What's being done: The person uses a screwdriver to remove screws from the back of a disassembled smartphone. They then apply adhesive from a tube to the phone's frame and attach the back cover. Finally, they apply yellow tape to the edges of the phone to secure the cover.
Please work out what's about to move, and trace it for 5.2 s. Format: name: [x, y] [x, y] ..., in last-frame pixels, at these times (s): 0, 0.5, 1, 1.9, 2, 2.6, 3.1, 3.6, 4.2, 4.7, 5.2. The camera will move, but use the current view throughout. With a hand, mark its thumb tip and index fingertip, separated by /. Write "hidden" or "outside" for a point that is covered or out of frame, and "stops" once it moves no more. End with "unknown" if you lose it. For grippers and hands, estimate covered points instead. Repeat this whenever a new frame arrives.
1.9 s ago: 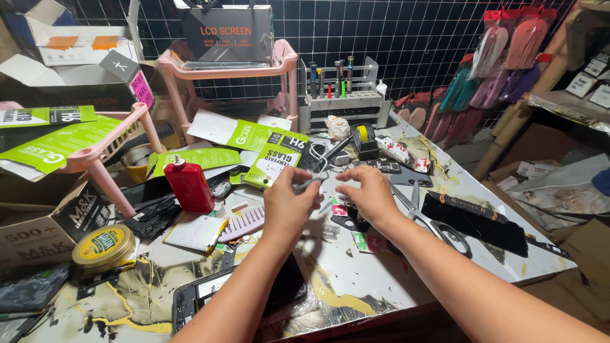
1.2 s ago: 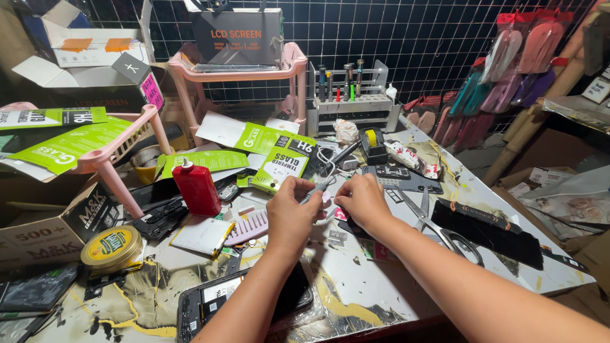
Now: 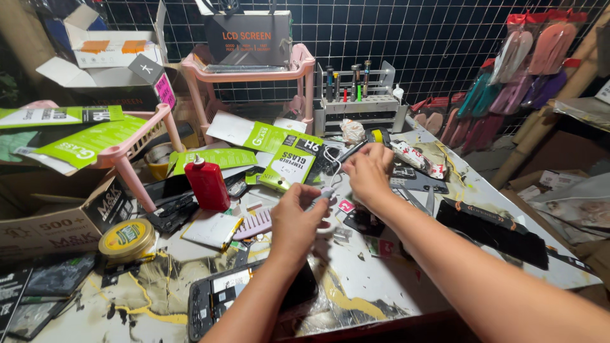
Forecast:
grey precision screwdriver: [322, 197] [273, 249] [293, 261] [297, 258] [295, 257] [250, 229] [257, 233] stops
opened black smartphone: [250, 293] [250, 293] [250, 293] [250, 293] [250, 293] [261, 284] stops
left hand: [326, 199]/[321, 195] [295, 257]/[294, 250] [313, 261]/[307, 265] [315, 256]/[307, 267] [313, 254]/[307, 261] [261, 225]/[262, 228] [270, 228]/[270, 230] [270, 230]/[270, 229] [271, 232]/[271, 232] stops
right hand: [343, 167]/[347, 168] [355, 278]/[356, 271] [367, 274]/[359, 264] [362, 285]/[359, 266] [361, 284]/[358, 265] [297, 274]/[308, 250] [297, 277]/[308, 251] [297, 277]/[308, 252] [307, 256]/[309, 240] [305, 254]/[307, 246] [306, 254]/[309, 249]

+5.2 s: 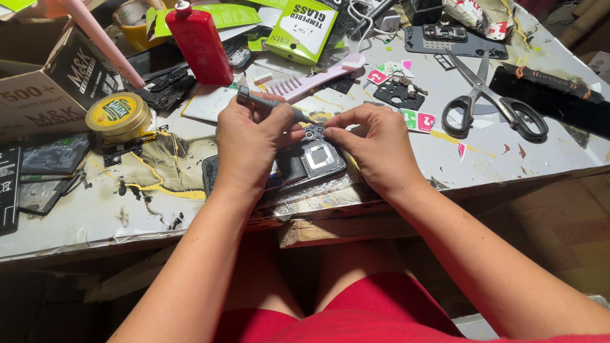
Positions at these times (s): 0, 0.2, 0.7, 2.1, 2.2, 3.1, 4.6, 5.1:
grey precision screwdriver: [272, 105] [272, 105] [288, 82] [312, 85] [314, 102] [320, 97] [322, 102] [320, 107]
left hand: [289, 105]/[282, 102] [290, 105]/[283, 102] [303, 87]/[290, 78] [313, 111]/[319, 95] [306, 109]/[313, 94] [322, 98]/[327, 88] [321, 111]/[338, 87] [326, 99]/[318, 101]

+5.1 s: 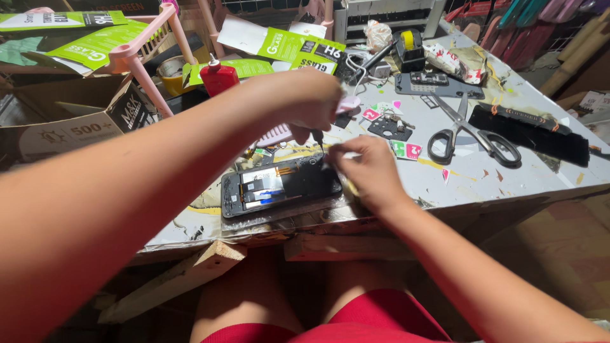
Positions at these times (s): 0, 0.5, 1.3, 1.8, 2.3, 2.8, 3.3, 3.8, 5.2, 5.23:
grey precision screwdriver: [316, 133] [315, 116] [330, 134] [328, 135] [316, 131] [254, 142] [268, 159] [244, 151] [175, 168] [176, 169]
left hand: [321, 126]/[314, 128] [339, 129]/[335, 137] [350, 130]/[334, 123] [349, 130]/[335, 128] [336, 124]/[325, 132] [242, 124]/[248, 134] [263, 143]/[248, 139] [250, 140]/[227, 138] [199, 158]/[162, 159] [200, 158]/[162, 159]
right hand: [329, 156]/[326, 156] [453, 109]/[432, 105] [375, 178]/[373, 165] [383, 163]/[384, 157] [384, 158]/[382, 153] [301, 200]/[306, 166] [328, 203]/[328, 162] [329, 197]/[329, 162] stops

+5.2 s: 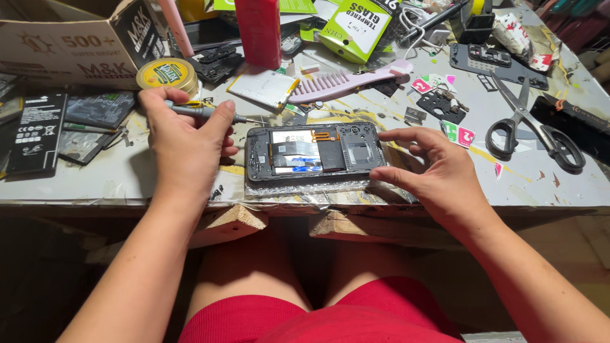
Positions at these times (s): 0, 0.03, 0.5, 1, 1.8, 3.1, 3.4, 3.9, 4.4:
grey precision screwdriver: [198, 111] [199, 112] [201, 116] [202, 116] [214, 100] [260, 98] stops
left hand: [229, 104]/[184, 97] [229, 105]/[184, 97] [231, 109]/[188, 102] [231, 110]/[186, 103] [241, 101]/[192, 75] [276, 99]/[265, 87] [266, 93]/[262, 91] [271, 115]/[282, 86] [277, 90]/[261, 98]

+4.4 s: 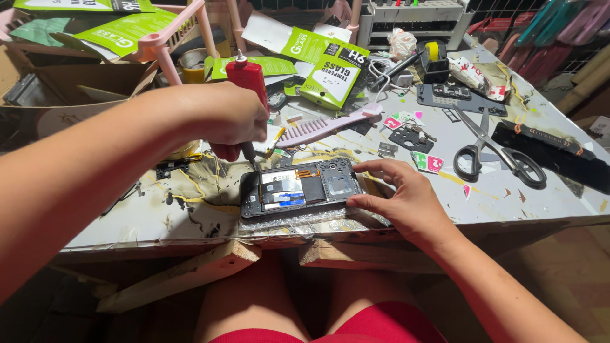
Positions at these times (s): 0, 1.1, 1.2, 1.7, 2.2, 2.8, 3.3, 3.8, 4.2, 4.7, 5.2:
grey precision screwdriver: [247, 148] [247, 155] [243, 151] [218, 169] [216, 169] stops
opened black smartphone: [300, 187] [300, 187] [300, 186] [297, 183] [296, 183] [295, 183] [309, 180] [285, 181] stops
white and red glue tube: [475, 77] [475, 77] [475, 77] [475, 77] [475, 77] [475, 77] [475, 77] [452, 84] [449, 79] [474, 64] [443, 87]
left hand: [260, 140]/[250, 147] [254, 156]/[255, 149] [242, 157]/[244, 150] [222, 178]/[213, 159] [248, 181]/[250, 168] [261, 195]/[265, 185] [309, 181]/[314, 169] [477, 90]/[471, 58] [484, 102]/[470, 72] [468, 98]/[454, 85] [439, 122]/[444, 102]
right hand: [351, 203]/[355, 170] [351, 203]/[356, 170] [350, 203]/[355, 170] [347, 200]/[353, 168] [348, 200]/[353, 169] [345, 200]/[350, 169] [466, 80]/[472, 69] [455, 94]/[467, 66] [467, 104]/[473, 82] [529, 62]/[540, 52] [476, 155]/[495, 112]

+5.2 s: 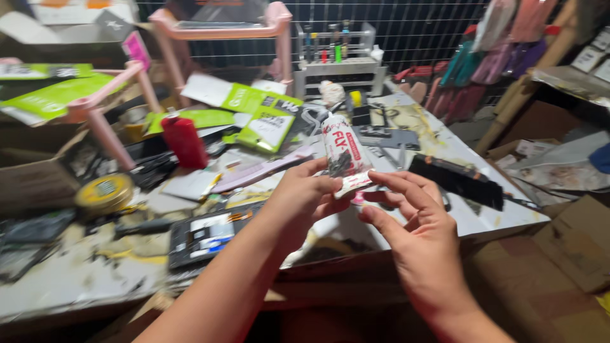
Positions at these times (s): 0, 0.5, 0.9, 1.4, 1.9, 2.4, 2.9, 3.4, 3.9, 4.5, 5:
opened black smartphone: [219, 234] [219, 234] [219, 234] [219, 234] [219, 234] [219, 234] [219, 234] [237, 245] stops
white and red glue tube: [343, 152] [206, 210] [161, 280] [137, 304] [139, 267] [176, 246] [216, 246] [233, 244] [236, 234] [237, 221] [236, 214]
left hand: [340, 184]/[348, 164] [235, 211]/[259, 189] [202, 309]/[186, 241] [180, 331]/[180, 322] [172, 281]/[116, 259] [188, 255]/[218, 258] [220, 234]/[222, 231] [228, 233]/[225, 232] [232, 220]/[227, 220] [233, 206]/[225, 209] [231, 201]/[224, 203]
right hand: [362, 213]/[371, 176] [289, 232]/[285, 229] [230, 304]/[233, 261] [217, 313]/[211, 290] [203, 265]/[194, 285] [228, 259]/[215, 282] [281, 267]/[287, 195] [279, 265]/[287, 196] [278, 263]/[291, 194] stops

